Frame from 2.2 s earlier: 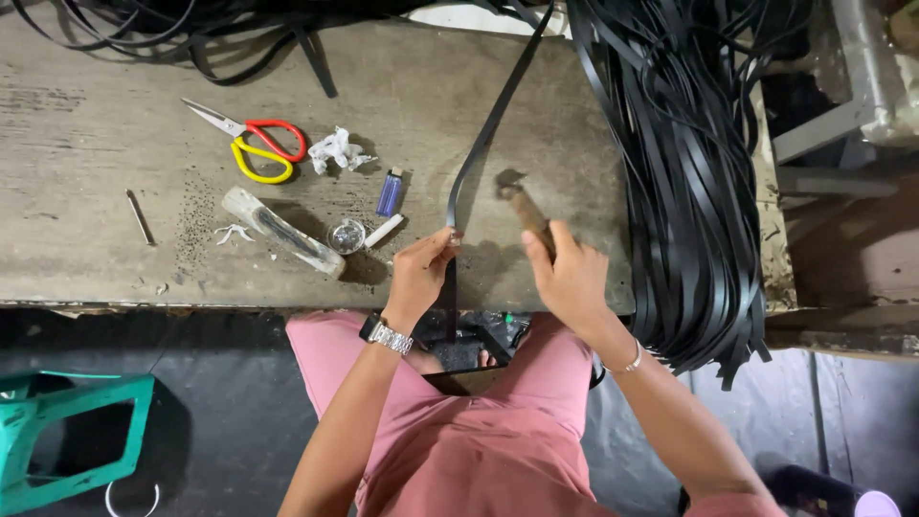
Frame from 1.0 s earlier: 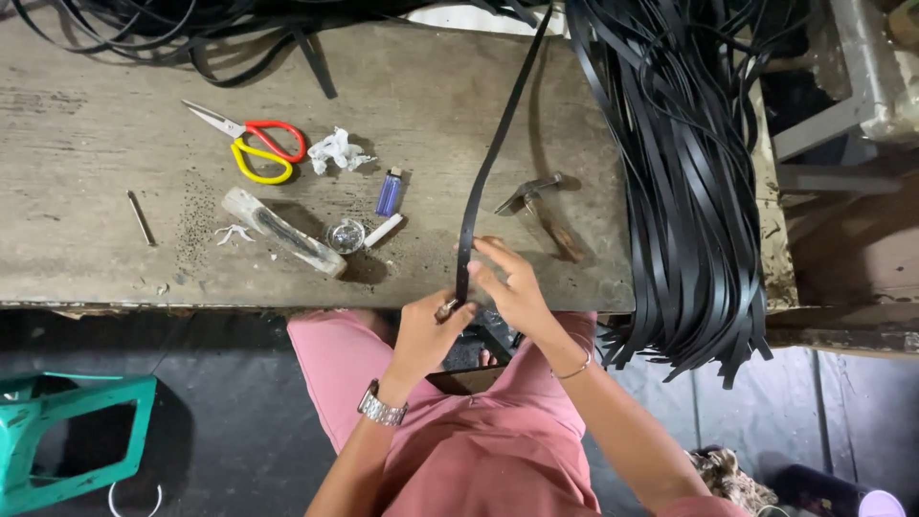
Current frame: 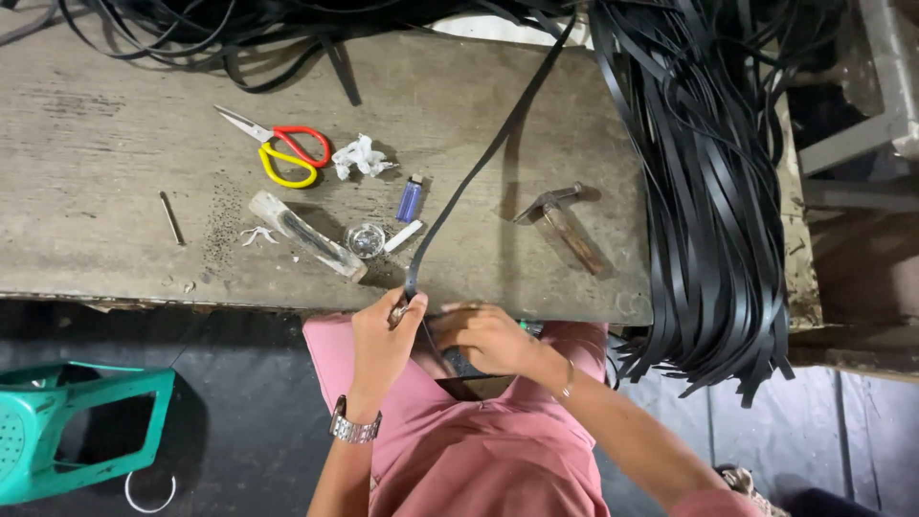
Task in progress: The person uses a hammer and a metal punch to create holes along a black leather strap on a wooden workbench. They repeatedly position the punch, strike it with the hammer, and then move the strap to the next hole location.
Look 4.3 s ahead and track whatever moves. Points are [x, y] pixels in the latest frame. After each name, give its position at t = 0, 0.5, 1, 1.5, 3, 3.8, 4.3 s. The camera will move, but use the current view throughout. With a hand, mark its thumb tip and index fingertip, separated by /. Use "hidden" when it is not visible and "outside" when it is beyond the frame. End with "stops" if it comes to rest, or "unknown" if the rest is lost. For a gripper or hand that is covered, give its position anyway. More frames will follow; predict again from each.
metal punch wrapped in white cloth: [398, 310] [460, 326] [469, 327] [452, 260] [435, 261] stops
black leather strap: [462, 187] [512, 181] [526, 179] [539, 182] [514, 195] [518, 202] [528, 199]
left hand: [421, 302]/[421, 303] [487, 319]/[476, 326] [496, 319]/[474, 335] [450, 272]/[454, 256] [492, 309]/[516, 323] [516, 347]/[528, 353] [510, 337]/[515, 348]
right hand: [451, 336]/[429, 348] [510, 255]/[495, 231] [526, 251]/[520, 215] [536, 244]/[534, 206] [519, 235]/[515, 219] [529, 241]/[528, 221] [539, 237]/[539, 211]

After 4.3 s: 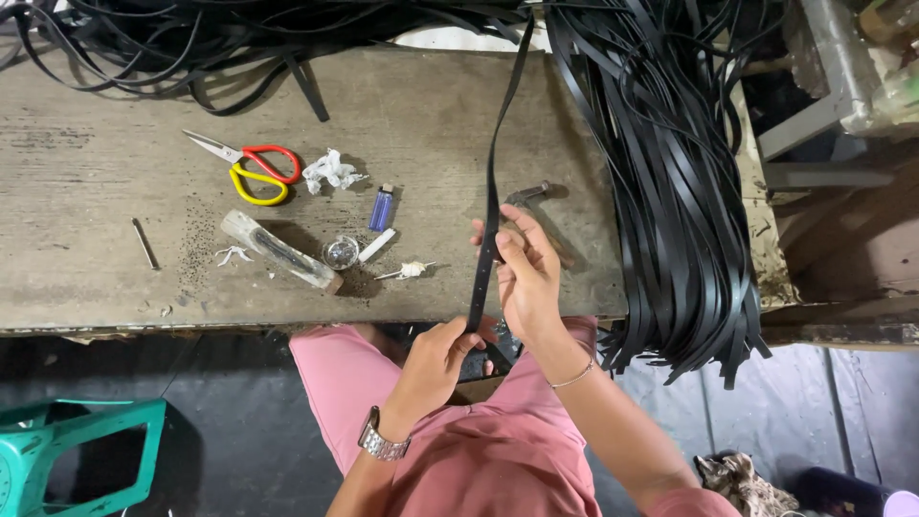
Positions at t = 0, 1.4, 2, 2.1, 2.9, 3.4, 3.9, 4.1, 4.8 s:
black leather strap: [491, 198] [470, 180] outside outside hidden hidden hidden hidden hidden
black leather strap: hidden hidden hidden hidden hidden hidden hidden [612, 234] [424, 167]
left hand: [484, 334]/[490, 345] [446, 193]/[496, 171] outside outside [478, 232]/[499, 225] [598, 300]/[612, 307] [584, 300]/[599, 304] [585, 294]/[592, 287] [442, 304]/[454, 312]
right hand: [504, 234]/[503, 210] [627, 312]/[613, 277] [523, 29]/[535, 46] outside [624, 261]/[637, 242] [660, 277]/[665, 265] [662, 263]/[661, 265] [617, 257]/[614, 254] [419, 141]/[408, 138]

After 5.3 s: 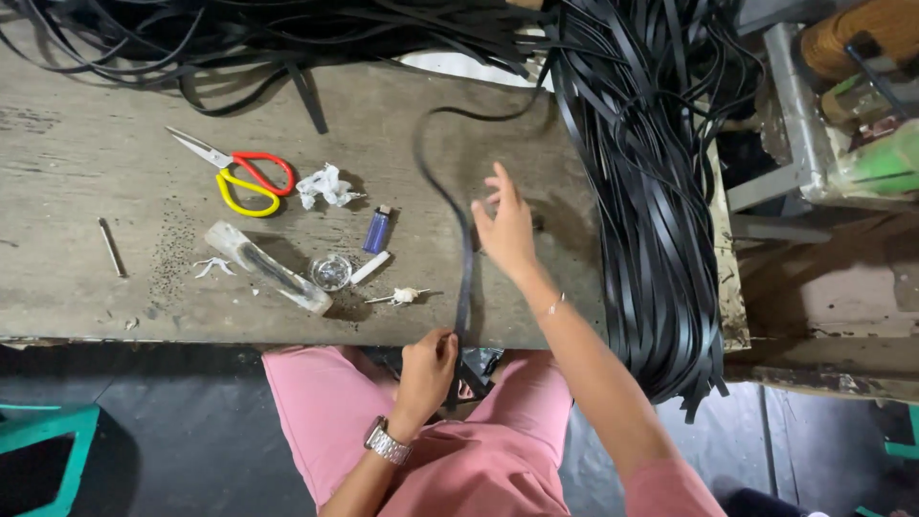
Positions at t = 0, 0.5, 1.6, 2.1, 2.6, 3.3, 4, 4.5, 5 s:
wooden-handled hammer: [536, 230] [536, 230] [536, 230] [536, 230] [536, 230] [533, 245] [507, 269] [534, 253] [534, 253]
metal punch wrapped in white cloth: [404, 296] [404, 296] [437, 271] [442, 264] [444, 267] [458, 279] [461, 283] [458, 278] [441, 269]
black leather strap: [442, 190] [452, 183] [453, 174] [451, 172] [452, 174] [450, 178] [449, 182] [448, 177] [439, 183]
left hand: [450, 335]/[455, 337] [435, 319]/[431, 320] [438, 270]/[442, 261] [431, 264]/[441, 255] [433, 269]/[442, 263] [453, 284]/[462, 266] [452, 285]/[464, 266] [454, 281]/[457, 263] [437, 270]/[437, 252]
right hand: [476, 205]/[499, 167] [447, 326]/[455, 274] [444, 322]/[453, 263] [445, 321]/[454, 262] [444, 322]/[455, 263] [532, 262]/[540, 263] [502, 291]/[517, 272] [463, 295]/[468, 271] [451, 315]/[460, 284]

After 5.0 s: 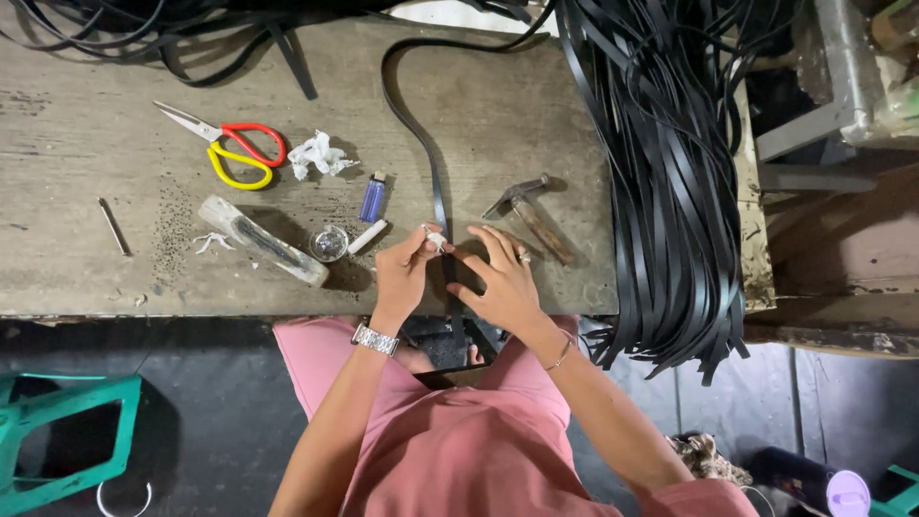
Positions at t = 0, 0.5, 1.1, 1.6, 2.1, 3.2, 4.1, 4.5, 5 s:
wooden-handled hammer: [533, 217] [533, 217] [516, 218] [481, 242] [530, 209] [530, 209] [529, 207] [502, 248] [495, 238]
metal punch wrapped in white cloth: [435, 238] [441, 243] [448, 251] [453, 256] [450, 250] [439, 244] [449, 255] stops
left hand: [432, 240]/[431, 221] [438, 243]/[441, 225] [439, 254]/[450, 235] [439, 255]/[457, 247] [443, 253]/[451, 232] [432, 244]/[437, 229] [445, 253]/[456, 238] stops
right hand: [449, 285]/[457, 253] [448, 285]/[458, 255] [520, 241]/[527, 232] [491, 273]/[502, 257] [489, 242]/[484, 218] [442, 294]/[454, 250] [530, 227]/[550, 211] [508, 279]/[514, 259] [504, 263]/[511, 239]

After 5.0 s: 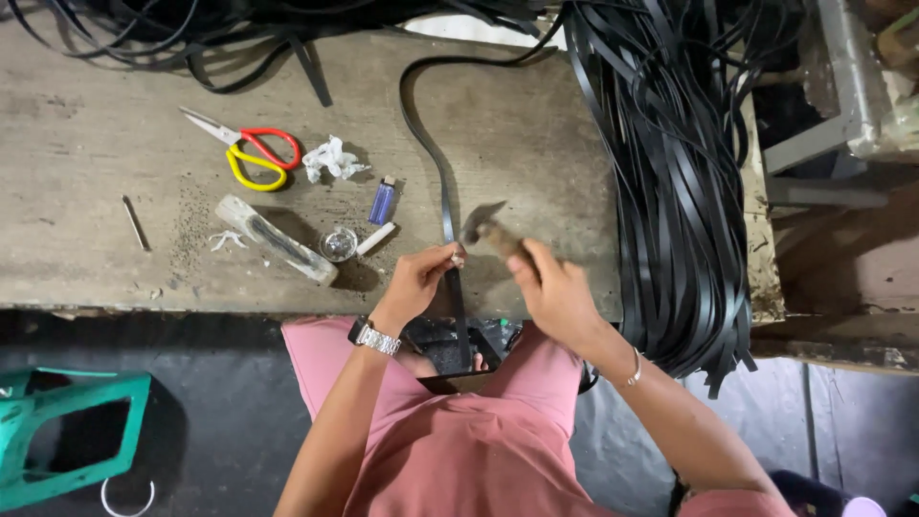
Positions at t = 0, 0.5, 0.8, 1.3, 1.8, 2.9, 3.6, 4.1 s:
wooden-handled hammer: [500, 240] [549, 210] [549, 210] [549, 210] [549, 210] [513, 249] [533, 210] [533, 210]
metal punch wrapped in white cloth: [457, 260] [451, 255] [419, 241] [441, 245] [441, 247] [455, 259] [454, 255] [425, 241]
left hand: [452, 262]/[463, 247] [460, 261]/[462, 250] [419, 239]/[427, 232] [448, 249]/[449, 238] [445, 249]/[449, 239] [453, 262]/[461, 255] [454, 262]/[458, 241] [423, 242]/[433, 234]
right hand: [508, 266]/[516, 243] [478, 265]/[474, 232] [455, 282]/[455, 247] [452, 289]/[454, 253] [452, 290]/[454, 254] [513, 277]/[528, 269] [493, 246]/[497, 222] [450, 292]/[453, 246]

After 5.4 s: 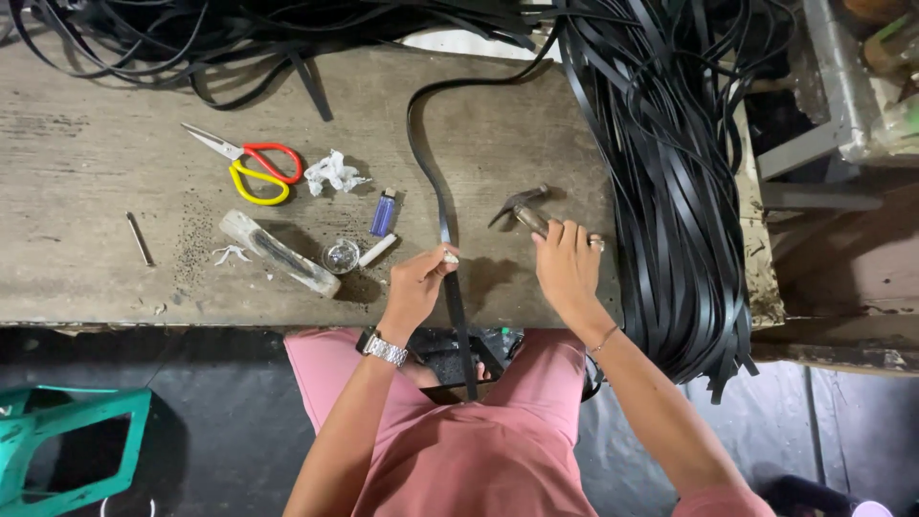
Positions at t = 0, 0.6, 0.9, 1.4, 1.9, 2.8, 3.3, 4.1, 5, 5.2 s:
wooden-handled hammer: [531, 220] [517, 250] [506, 237] [518, 227] [518, 227] [518, 227] [512, 218] [530, 212] [539, 215] [539, 215]
metal punch wrapped in white cloth: [449, 258] [452, 260] [453, 260] [451, 259] [408, 242] [442, 251] [447, 258] [449, 256] [428, 249] [435, 249]
left hand: [452, 262]/[454, 241] [449, 264]/[454, 246] [451, 266]/[457, 249] [452, 264]/[457, 247] [401, 240]/[413, 235] [443, 254]/[444, 232] [444, 264]/[448, 241] [446, 262]/[451, 240] [428, 255]/[424, 237] [435, 255]/[431, 234]
right hand: [532, 238]/[555, 229] [511, 278]/[525, 255] [498, 263]/[520, 241] [454, 287]/[457, 253] [450, 294]/[449, 255] [451, 296]/[455, 265] [512, 238]/[525, 253] [525, 231]/[547, 221] [437, 304]/[444, 251] [435, 304]/[446, 249]

